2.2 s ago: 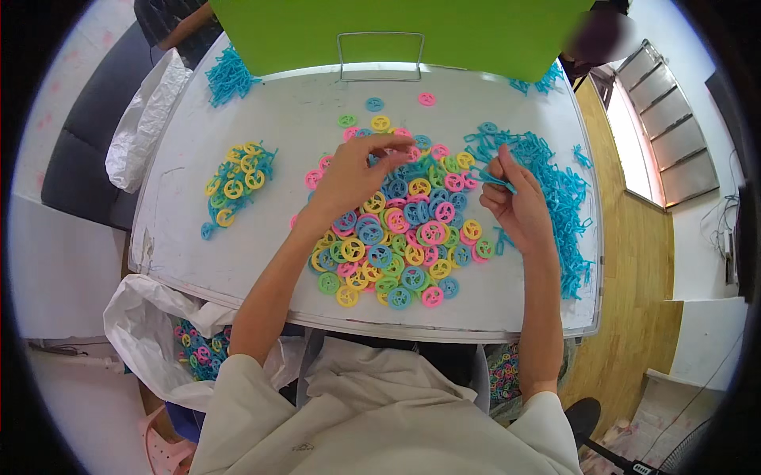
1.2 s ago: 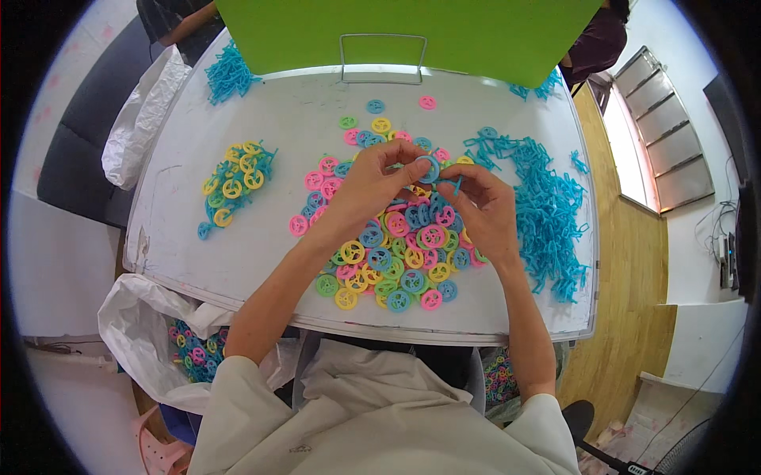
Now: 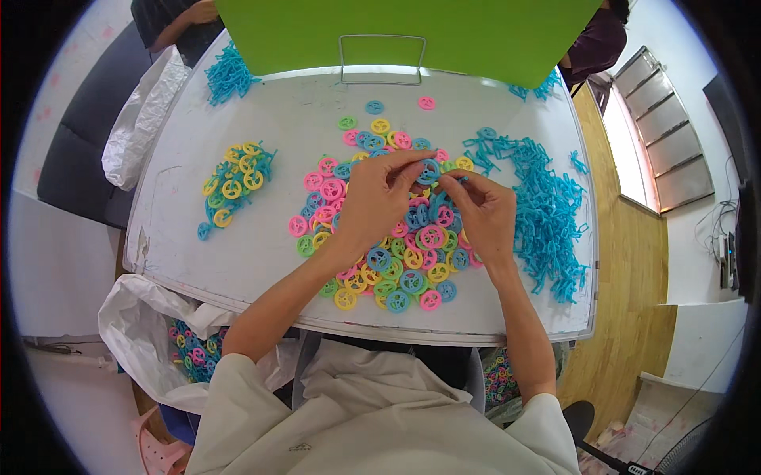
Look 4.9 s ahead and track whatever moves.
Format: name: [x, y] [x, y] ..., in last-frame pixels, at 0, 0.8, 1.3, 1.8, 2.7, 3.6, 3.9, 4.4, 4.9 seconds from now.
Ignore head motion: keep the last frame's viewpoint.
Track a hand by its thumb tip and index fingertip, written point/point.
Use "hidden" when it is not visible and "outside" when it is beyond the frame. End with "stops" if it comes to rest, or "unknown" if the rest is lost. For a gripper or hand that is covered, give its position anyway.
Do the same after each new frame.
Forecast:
teal plastic toy frame: [436, 199] [431, 179] hidden hidden hidden hidden hidden hidden hidden
blue plastic wheel: [428, 172] [413, 161] hidden hidden hidden hidden hidden hidden hidden
teal plastic toy frame: hidden hidden [494, 160] [461, 178] [461, 174] [462, 173] [467, 183] hidden hidden
yellow plastic wheel: hidden hidden [417, 190] [427, 169] [432, 169] [436, 166] [436, 173] hidden hidden
left hand: [421, 164]/[433, 156] [408, 152]/[419, 148] [418, 190]/[419, 175] [427, 164]/[426, 164] [425, 164]/[434, 155] [428, 168]/[434, 157] [433, 174]/[436, 156] [247, 114]/[254, 116] [392, 171]/[399, 156]
right hand: [447, 183]/[446, 178] [450, 191]/[445, 166] [492, 159]/[490, 148] [452, 188]/[451, 176] [448, 185]/[456, 163] [450, 182]/[458, 160] [453, 186]/[459, 171] [499, 178]/[495, 160] [492, 189]/[487, 175]

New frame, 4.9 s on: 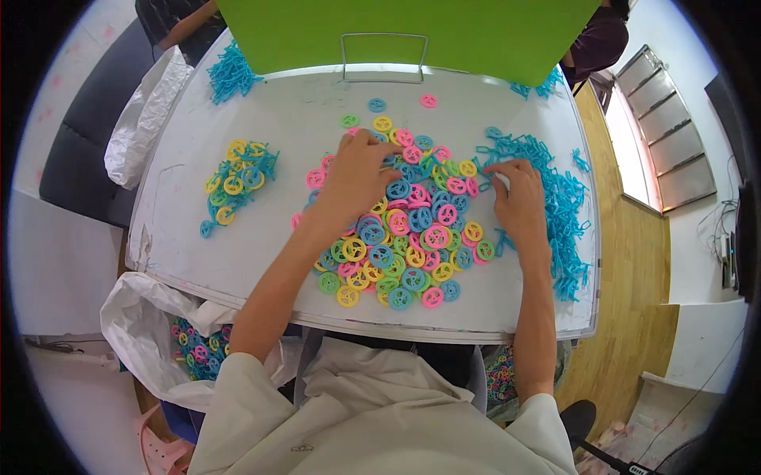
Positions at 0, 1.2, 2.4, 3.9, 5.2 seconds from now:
teal plastic toy frame: hidden [442, 172] [461, 176] hidden hidden
teal plastic toy frame: hidden hidden hidden [465, 166] [447, 181]
left hand: [393, 168]/[401, 153] [420, 159]/[423, 162] [422, 161]/[436, 149] [399, 166]/[399, 163] [425, 162]/[432, 153]
right hand: [493, 186]/[489, 172] [445, 176]/[444, 165] [449, 173]/[447, 169] [458, 170]/[451, 160] [448, 177]/[449, 162]

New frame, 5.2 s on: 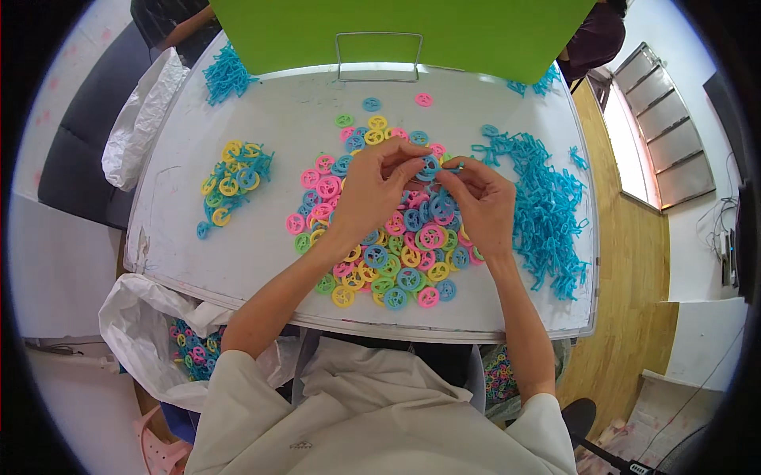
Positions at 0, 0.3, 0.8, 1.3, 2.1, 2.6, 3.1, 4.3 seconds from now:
teal plastic toy frame: [442, 180] [440, 183] [366, 134] hidden hidden hidden hidden hidden
blue plastic wheel: [428, 167] [425, 169] [357, 122] hidden hidden hidden hidden hidden
teal plastic toy frame: hidden hidden hidden hidden hidden [495, 165] [474, 172] [452, 185]
blue plastic wheel: hidden hidden hidden hidden hidden [409, 167] [424, 162] [424, 173]
left hand: [420, 162]/[427, 152] [420, 165]/[428, 155] [339, 108]/[353, 108] [304, 128]/[300, 122] [390, 141]/[390, 143] [409, 152]/[411, 153] [425, 156]/[425, 154] [421, 168]/[422, 166]
right hand: [443, 177]/[444, 161] [440, 177]/[441, 170] [484, 161]/[476, 148] [488, 182]/[496, 164] [513, 160]/[521, 158] [497, 178]/[503, 152] [464, 182]/[465, 161] [438, 192]/[445, 185]

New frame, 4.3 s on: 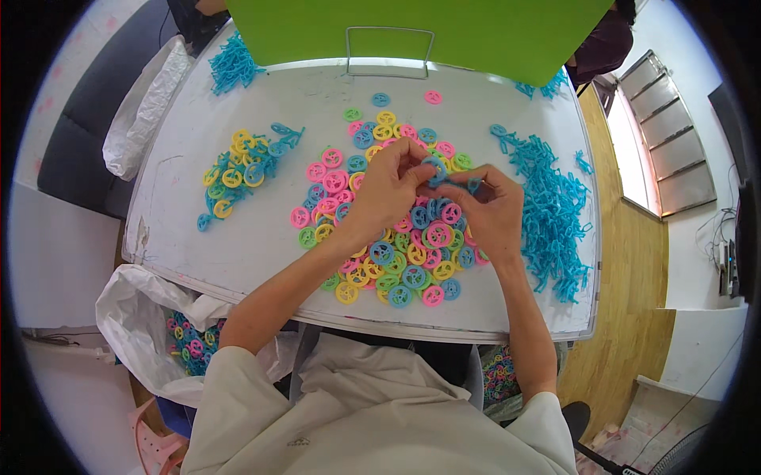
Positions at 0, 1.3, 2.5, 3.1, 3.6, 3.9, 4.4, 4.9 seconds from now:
teal plastic toy frame: [461, 184] [477, 178] [466, 172] [455, 178] [460, 171] [467, 170] stops
blue plastic wheel: [434, 171] [449, 166] [433, 160] [432, 164] [437, 161] [444, 163] stops
left hand: [430, 166]/[432, 164] [441, 170]/[445, 157] [435, 154]/[433, 157] [429, 161]/[427, 163] [435, 160]/[435, 151] [436, 164]/[441, 153] [437, 168]/[439, 162] [433, 165]/[440, 159]
right hand: [447, 190]/[454, 184] [457, 175]/[463, 166] [460, 170]/[465, 156] [443, 183]/[446, 173] [450, 178]/[452, 163] [458, 172]/[460, 164] [456, 174]/[460, 169] [458, 174]/[464, 164]

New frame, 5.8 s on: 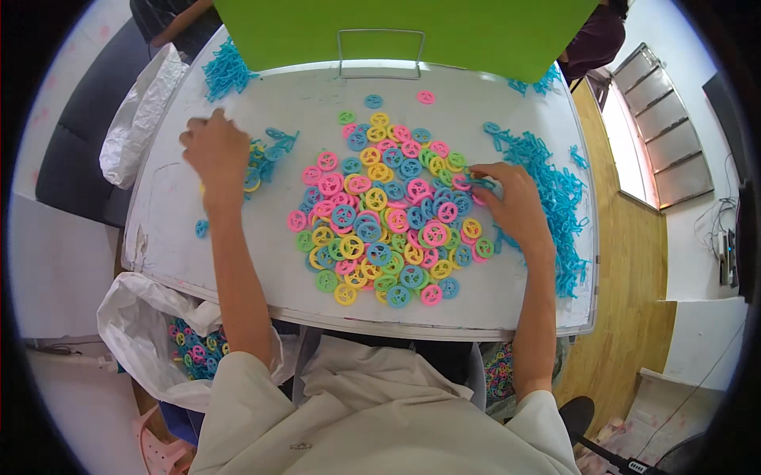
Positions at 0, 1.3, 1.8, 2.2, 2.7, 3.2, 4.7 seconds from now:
teal plastic toy frame: [480, 183] [467, 173] [449, 181] [448, 184] [457, 161] [459, 177] hidden
blue plastic wheel: hidden [421, 156] [418, 167] [419, 172] [430, 168] [435, 175] hidden
left hand: [226, 123]/[223, 113] [420, 147]/[418, 152] [417, 161]/[415, 162] [413, 169]/[413, 166] [425, 166]/[436, 157] [423, 171]/[432, 162] [396, 200]/[398, 180]
right hand: [482, 189]/[478, 168] [457, 179]/[452, 158] [454, 188]/[445, 173] [445, 190]/[438, 179] [449, 175]/[459, 154] [453, 176]/[452, 168] [460, 165]/[459, 153]

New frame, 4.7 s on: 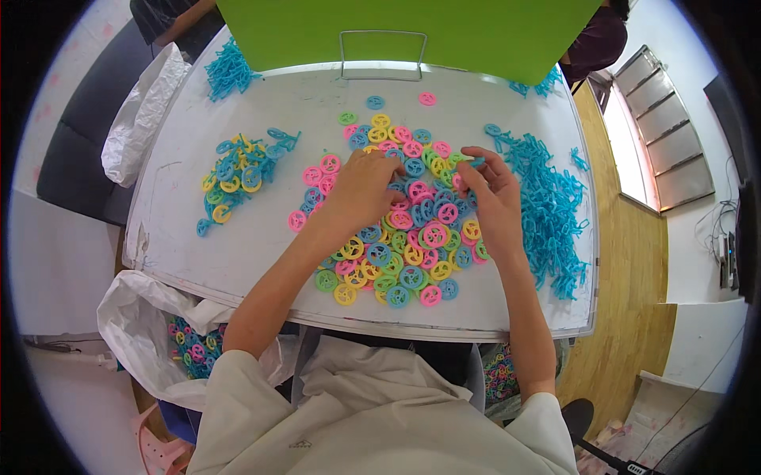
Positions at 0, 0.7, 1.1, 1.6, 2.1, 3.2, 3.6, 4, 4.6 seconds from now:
teal plastic toy frame: [473, 163] [460, 174] [453, 178] [452, 179] [451, 180] hidden hidden hidden hidden
teal plastic toy frame: hidden hidden hidden hidden hidden hidden hidden [509, 180] [458, 186]
blue plastic wheel: hidden hidden hidden hidden hidden hidden [391, 161] [420, 157] [433, 166]
left hand: [399, 201]/[401, 180] [416, 167]/[412, 157] [420, 169]/[415, 164] [412, 174]/[417, 169] [419, 166]/[426, 160] [237, 132]/[245, 125] [387, 160]/[385, 146] [420, 155]/[418, 147] [430, 161]/[432, 159]
right hand: [462, 167]/[462, 154] [450, 181]/[451, 165] [441, 184]/[439, 173] [440, 186]/[436, 177] [443, 180]/[444, 170] [499, 174]/[504, 160] [496, 219]/[500, 200] [513, 199]/[509, 182] [464, 174]/[448, 166]

